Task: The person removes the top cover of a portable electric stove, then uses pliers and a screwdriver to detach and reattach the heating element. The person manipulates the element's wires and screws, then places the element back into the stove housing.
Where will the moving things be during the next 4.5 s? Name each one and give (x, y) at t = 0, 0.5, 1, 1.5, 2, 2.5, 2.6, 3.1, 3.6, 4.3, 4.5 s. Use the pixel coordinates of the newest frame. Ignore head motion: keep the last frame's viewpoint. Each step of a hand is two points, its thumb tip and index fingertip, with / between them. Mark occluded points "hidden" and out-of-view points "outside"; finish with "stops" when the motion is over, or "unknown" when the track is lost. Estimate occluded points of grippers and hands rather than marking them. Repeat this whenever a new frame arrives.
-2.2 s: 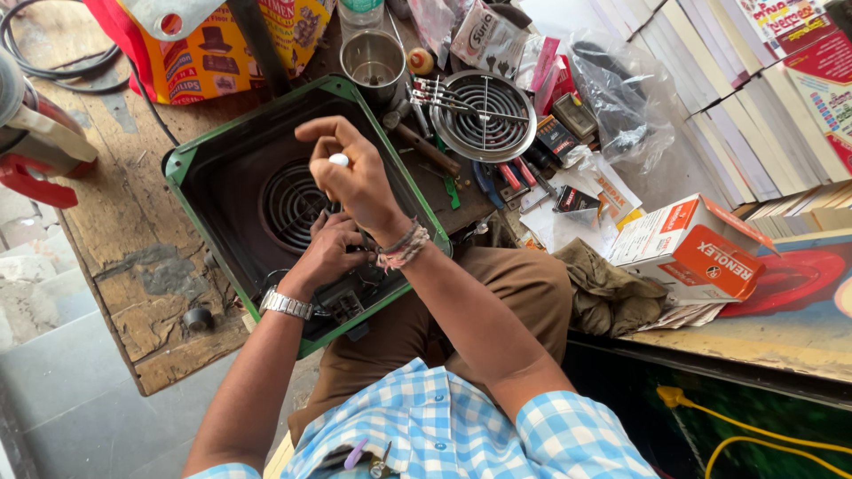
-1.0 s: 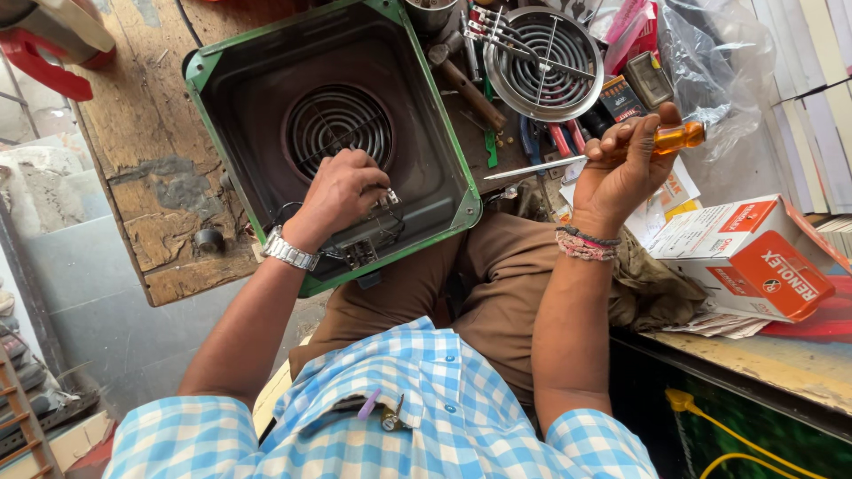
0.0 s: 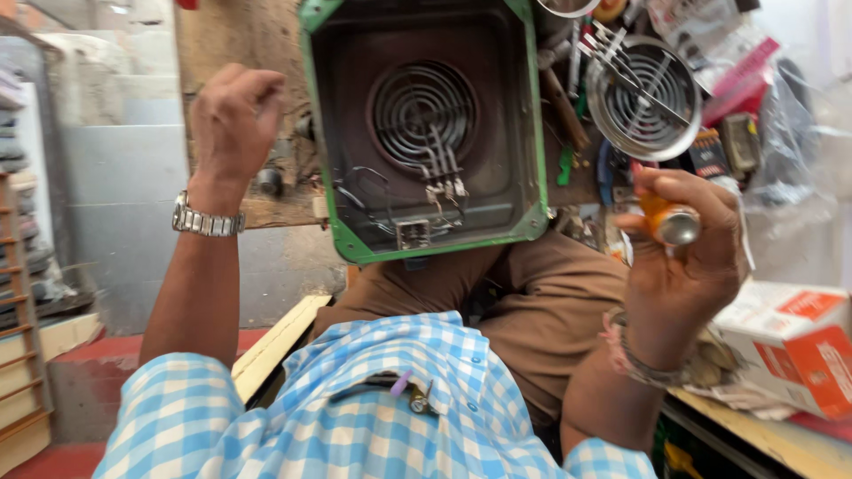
orange-handled screwdriver: (655, 210) (472, 163) (479, 159) (478, 170) (468, 148) (459, 172) (466, 143) (455, 154) (470, 154) (490, 154) (529, 166)
left hand: (281, 95)/(279, 81) (453, 196)/(455, 188) (455, 195)/(444, 190) (453, 197)/(455, 187) (452, 200)/(456, 185) (458, 189)/(456, 175) (458, 187)/(453, 179) (458, 186)/(452, 179) (457, 190)/(457, 172) (440, 183)/(442, 175) (464, 177)/(462, 171)
right hand: (617, 211)/(669, 198) (442, 181)/(467, 113) (460, 164)/(469, 111) (474, 150)/(471, 139) (439, 148)/(472, 139) (467, 167)/(469, 144) (462, 173)/(463, 158) (448, 172)/(462, 128) (465, 164)/(472, 143) (471, 162)/(496, 103) (530, 162)/(582, 108)

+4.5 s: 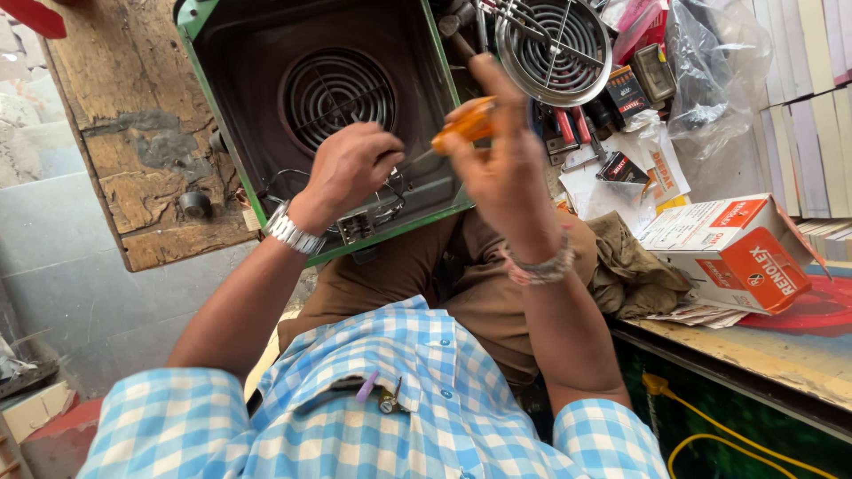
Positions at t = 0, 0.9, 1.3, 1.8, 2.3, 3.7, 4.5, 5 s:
orange-handled screwdriver: (453, 136) (650, 165) (645, 161) (637, 167) (642, 174) (604, 166) (396, 149) (372, 157)
left hand: (400, 160)/(398, 154) (425, 178)/(421, 177) (420, 173)/(414, 173) (432, 179)/(420, 177) (417, 148)/(413, 141) (181, 127)/(180, 121) (389, 189)/(396, 168) (377, 195)/(379, 185)
right hand: (455, 131)/(488, 67) (692, 179)/(804, 151) (687, 173)/(806, 141) (677, 180)/(796, 142) (681, 185)/(811, 152) (634, 170)/(743, 136) (386, 165)/(382, 99) (365, 173)/(347, 105)

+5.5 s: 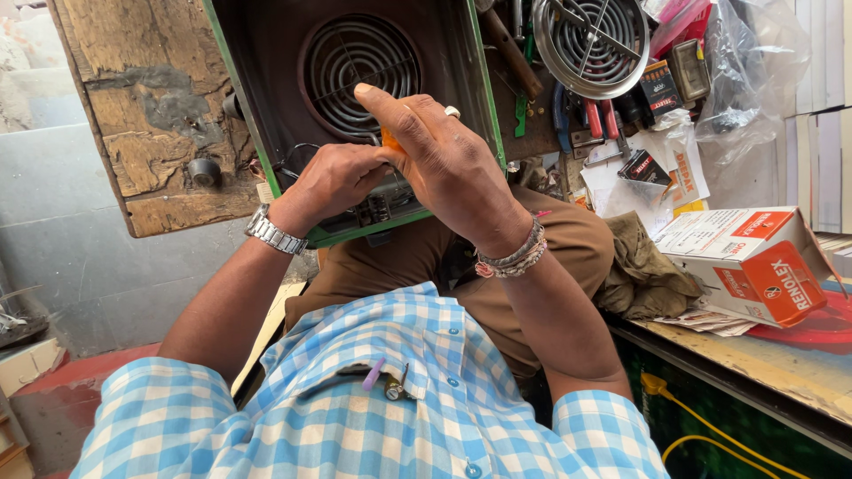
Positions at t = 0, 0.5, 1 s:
left hand: (389, 172)/(396, 160) (388, 172)/(380, 171) (386, 174)/(383, 164)
right hand: (388, 145)/(369, 88) (372, 152)/(360, 126) (333, 129)/(359, 126)

